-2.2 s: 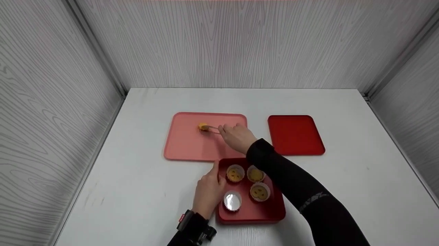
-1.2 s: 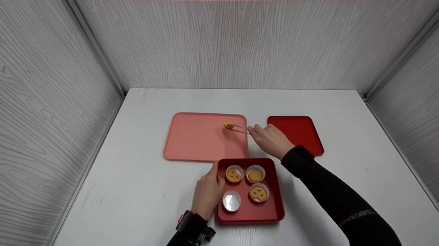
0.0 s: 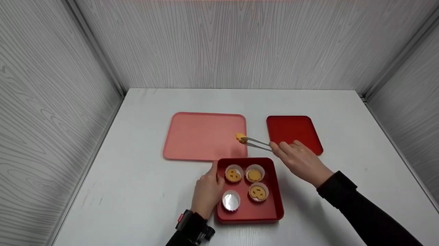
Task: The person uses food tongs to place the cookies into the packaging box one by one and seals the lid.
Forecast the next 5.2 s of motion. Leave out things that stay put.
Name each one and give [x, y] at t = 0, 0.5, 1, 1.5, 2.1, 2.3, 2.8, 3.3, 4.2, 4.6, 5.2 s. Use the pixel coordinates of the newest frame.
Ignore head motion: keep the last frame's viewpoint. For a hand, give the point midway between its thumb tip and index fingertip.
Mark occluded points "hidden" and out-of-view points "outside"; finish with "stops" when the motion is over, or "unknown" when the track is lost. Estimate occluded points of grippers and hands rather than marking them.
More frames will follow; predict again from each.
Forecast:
yellow flower-shaped cookie: [241, 137] [245, 144] [242, 162] [235, 187] [230, 195] [231, 195] [236, 195] stops
metal food tongs: [269, 147] [277, 156] [276, 172] [270, 191] [262, 196] [263, 196] [265, 196] [274, 191] [307, 167] [310, 171] [306, 176]
right hand: [273, 147] [277, 155] [278, 170] [274, 186] [267, 192] [265, 190] [267, 191] [277, 189] [309, 167] [311, 171] [308, 174]

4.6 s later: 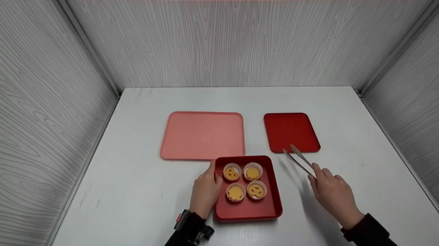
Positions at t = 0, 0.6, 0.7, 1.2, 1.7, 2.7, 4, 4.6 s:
metal food tongs: [307, 168] [304, 173] [304, 174] [301, 179] stops
red square box lid: [292, 133] [292, 133] [292, 133] [292, 133] [292, 133] [292, 133] [296, 124] [288, 121]
right hand: [308, 168] [305, 171] [305, 171] [300, 175] [294, 179] [306, 147] [313, 136] [310, 133]

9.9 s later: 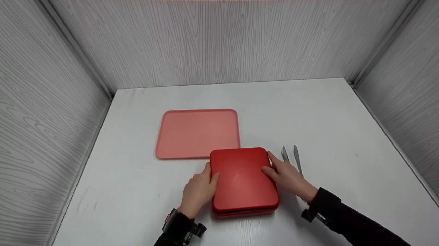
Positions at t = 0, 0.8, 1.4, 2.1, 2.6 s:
left hand: [212, 166] [213, 166] [223, 166] [233, 177] [234, 176]
right hand: [262, 157] [264, 161] [260, 165] [248, 180] [249, 179]

